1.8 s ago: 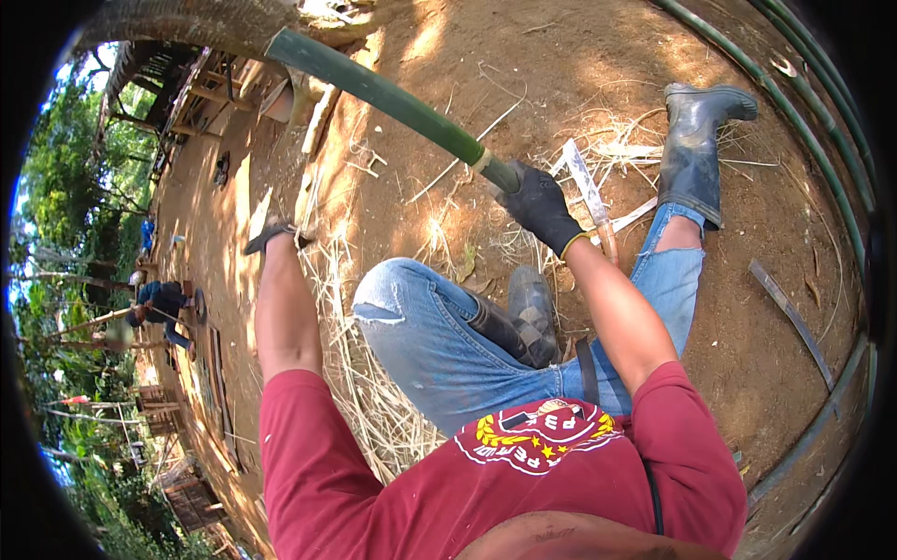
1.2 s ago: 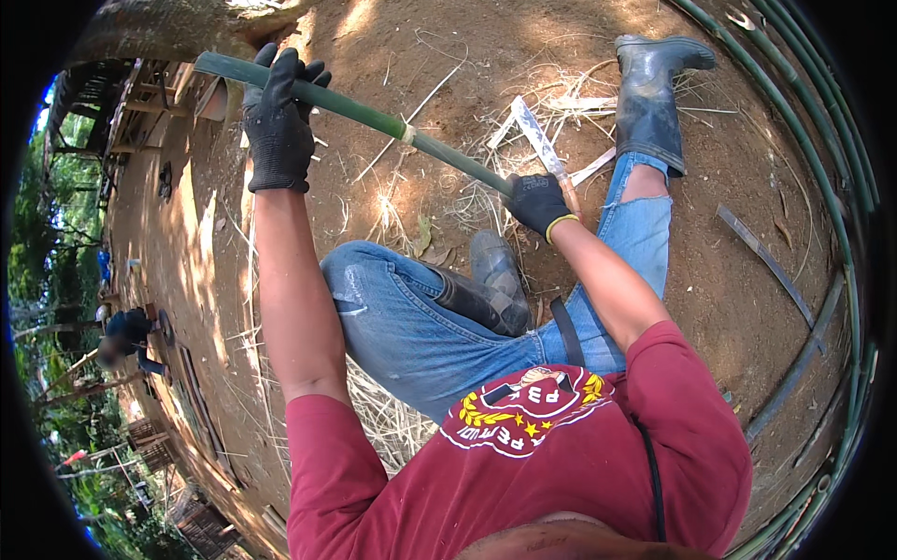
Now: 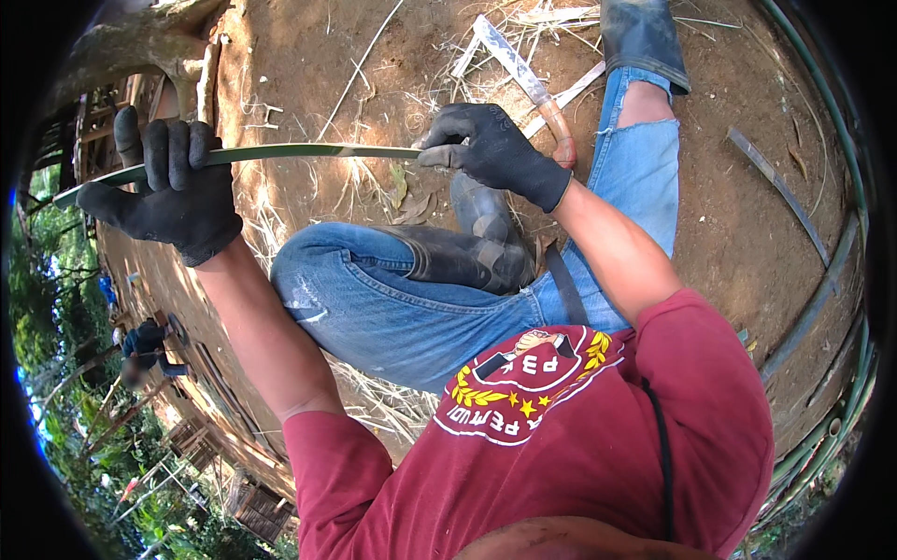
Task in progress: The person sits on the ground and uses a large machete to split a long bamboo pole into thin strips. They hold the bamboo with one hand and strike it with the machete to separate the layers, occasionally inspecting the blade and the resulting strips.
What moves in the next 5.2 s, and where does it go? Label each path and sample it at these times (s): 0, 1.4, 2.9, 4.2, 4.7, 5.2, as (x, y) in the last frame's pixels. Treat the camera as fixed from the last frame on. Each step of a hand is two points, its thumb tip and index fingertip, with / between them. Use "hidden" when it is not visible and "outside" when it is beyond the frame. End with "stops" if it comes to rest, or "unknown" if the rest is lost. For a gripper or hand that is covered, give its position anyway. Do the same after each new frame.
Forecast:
split green bamboo slat: (343, 150) (357, 161) (303, 214) (308, 133) (309, 138) (306, 130)
left hand: (79, 221)/(124, 115) (62, 270)/(64, 163) (58, 314)/(34, 210) (71, 252)/(68, 218) (69, 273)/(57, 228) (71, 273)/(71, 189)
right hand: (423, 157)/(429, 149) (223, 299)/(172, 207) (130, 413)/(65, 276) (455, 112)/(465, 104) (461, 102)/(487, 101) (490, 94)/(498, 65)

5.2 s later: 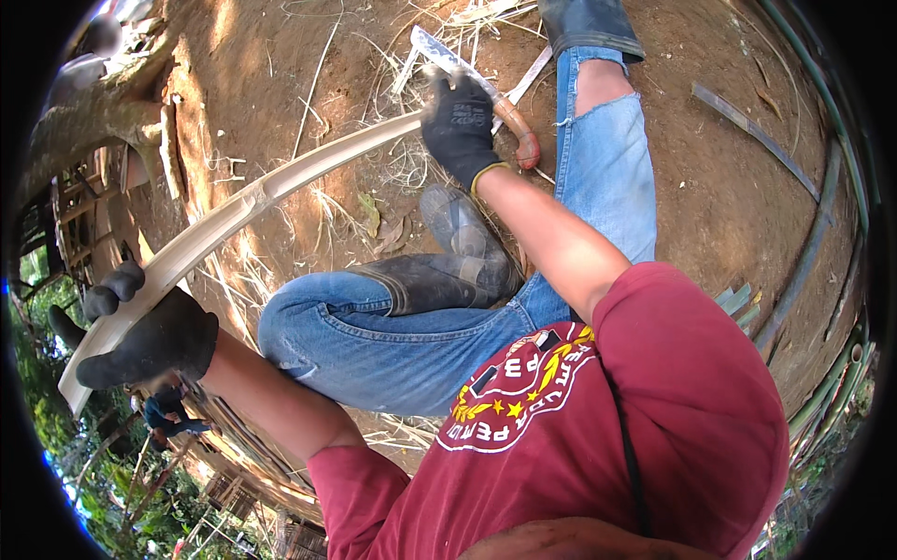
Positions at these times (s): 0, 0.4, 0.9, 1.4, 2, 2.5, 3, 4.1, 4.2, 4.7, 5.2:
split green bamboo slat: (258, 195) (246, 194) (246, 198) (218, 213) (237, 224) (231, 232) (242, 217) (237, 219) (234, 225) (237, 219) (251, 212)
machete with wooden handle: (475, 78) (468, 86) (455, 45) (327, 93) (235, 259) (310, 201) (390, 129) (331, 109) (298, 111) (438, 42) (237, 243)
left hand: (79, 385)/(58, 301) (84, 353)/(80, 280) (84, 365)/(79, 292) (91, 410)/(93, 334) (118, 460)/(112, 365) (111, 436)/(98, 365) (103, 446)/(102, 353) (121, 467)/(94, 357) (122, 470)/(97, 360) (129, 472)/(101, 359) (124, 450)/(111, 385)
right hand: (438, 107)/(441, 75) (482, 116)/(498, 100) (424, 93)/(421, 78) (358, 163)/(353, 147) (322, 279)/(326, 262) (380, 243)/(380, 219) (421, 176)/(428, 166) (333, 177)/(344, 170) (297, 191)/(307, 180) (402, 74)/(414, 87) (322, 248)/(321, 229)

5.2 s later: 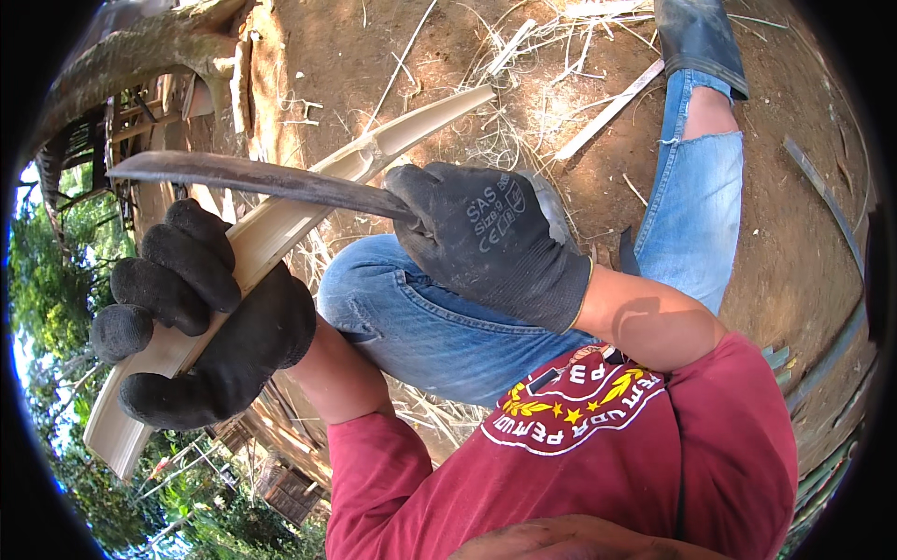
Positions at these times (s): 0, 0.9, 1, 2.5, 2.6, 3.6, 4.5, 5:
split green bamboo slat: (364, 154) (361, 153) (361, 152) (277, 172) (280, 168) (300, 179) (231, 239) (198, 287)
machete with wooden handle: (315, 188) (497, 105) (503, 106) (544, 91) (553, 91) (582, 91) stops
left hand: (141, 412)/(138, 338) (119, 383)/(134, 320) (118, 380)/(134, 318) (104, 295)/(119, 260) (107, 288)/(122, 255) (118, 343)/(114, 295) (101, 258)/(127, 161) unknown
right hand: (414, 213)/(417, 192) (533, 131)/(532, 133) (535, 131)/(536, 133) (543, 123)/(544, 128) (546, 122)/(551, 124) (467, 88)/(468, 91) (66, 301)/(29, 237) (575, 88)/(610, 57)

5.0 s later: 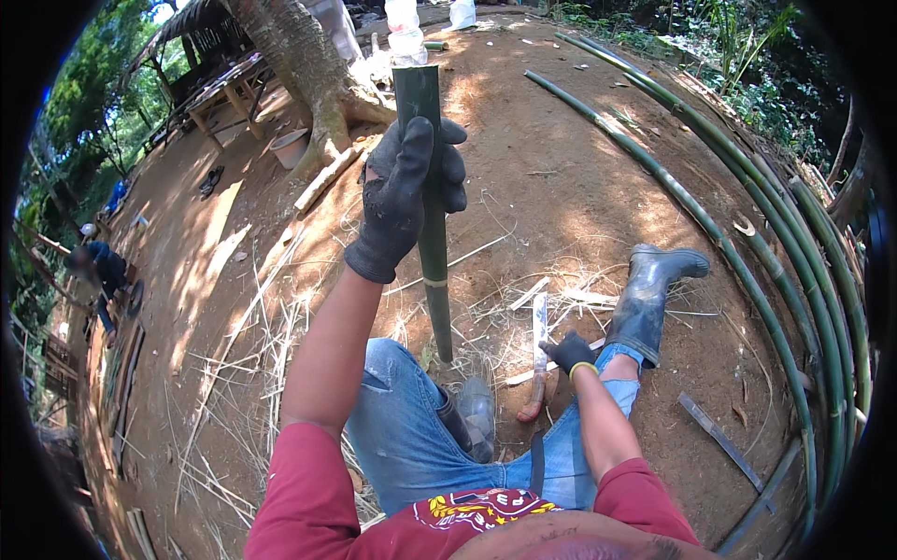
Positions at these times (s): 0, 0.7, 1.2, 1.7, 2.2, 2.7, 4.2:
split green bamboo slat: (436, 277) (454, 286) (471, 340) (454, 353) (438, 341) (441, 348) (446, 352)
machete with wooden handle: (540, 350) (546, 328) (651, 263) (449, 163) (395, 244) (391, 230) (532, 107)
left hand: (420, 124)/(458, 137) (428, 126)/(467, 130) (408, 154)/(464, 177) (404, 206)/(464, 215) (360, 228)/(438, 255) (374, 211)/(442, 237) (397, 210)/(455, 271)
right hand: (542, 340)/(573, 330) (544, 348)/(535, 341) (606, 314)/(608, 286) (531, 213)/(519, 192) (452, 220)/(435, 182) (457, 186)/(442, 158) (557, 158)/(550, 150)

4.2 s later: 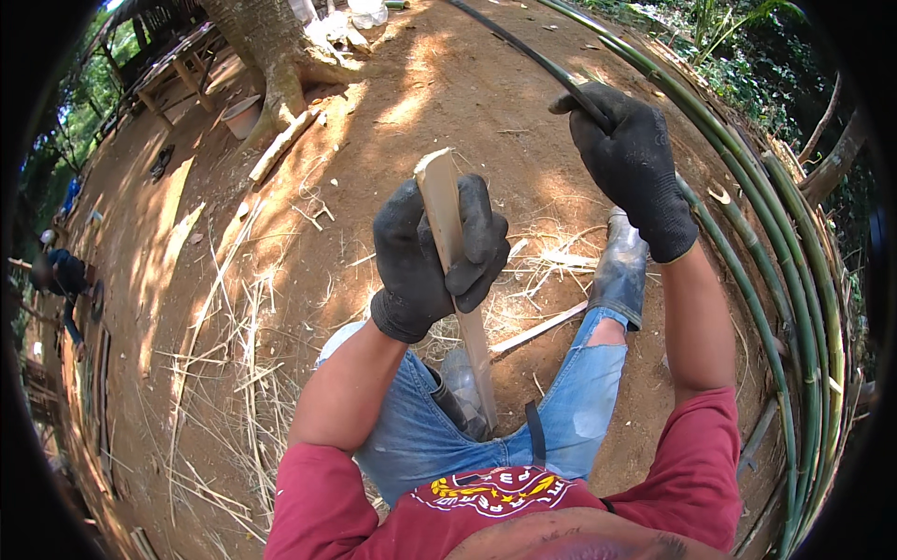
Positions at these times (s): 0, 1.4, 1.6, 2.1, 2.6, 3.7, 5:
split green bamboo slat: (476, 350) (493, 359) (491, 365) (490, 366) (488, 365) (484, 378) (478, 380)
machete with wooden handle: (540, 60) (460, 175) (429, 227) (422, 219) (508, 107) (430, 230) (436, 220)
left hand: (405, 170)/(478, 247) (477, 199)/(513, 203) (450, 224)/(498, 220) (470, 212)/(510, 217) (463, 178)/(506, 197) (460, 230)/(516, 224) (474, 235)/(524, 223)
right hand: (578, 117)/(568, 108) (561, 182)/(560, 155) (530, 208)/(532, 173) (524, 196)/(531, 174) (591, 158)/(597, 152) (534, 189)/(544, 169) (552, 210)/(549, 174)

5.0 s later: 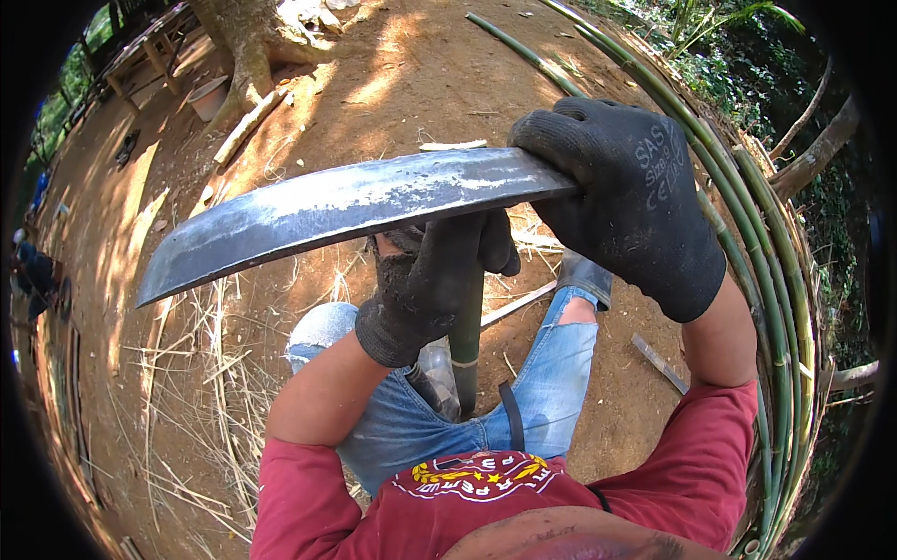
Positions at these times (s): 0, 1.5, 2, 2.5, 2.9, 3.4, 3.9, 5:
split green bamboo slat: (464, 353) (460, 360) (460, 378) (479, 366) (472, 365) (474, 367) (475, 367) (478, 373)
machete with wooden handle: (413, 189) (403, 207) (455, 154) (467, 131) (428, 213) (417, 214) (417, 214) (442, 205)
left hand: (457, 201)/(505, 192) (449, 211)/(487, 210) (436, 179)/(483, 193) (466, 187)/(515, 203) (448, 218)/(507, 224) (417, 221)/(500, 212) (440, 229)/(501, 216) (440, 205)/(512, 226)
right hand: (532, 179)/(531, 143) (535, 190)/(529, 146) (574, 112)/(583, 102) (596, 170)/(605, 156) (546, 202)/(568, 176) (544, 206)/(561, 179) (562, 215)/(556, 175) (583, 207)/(590, 170)

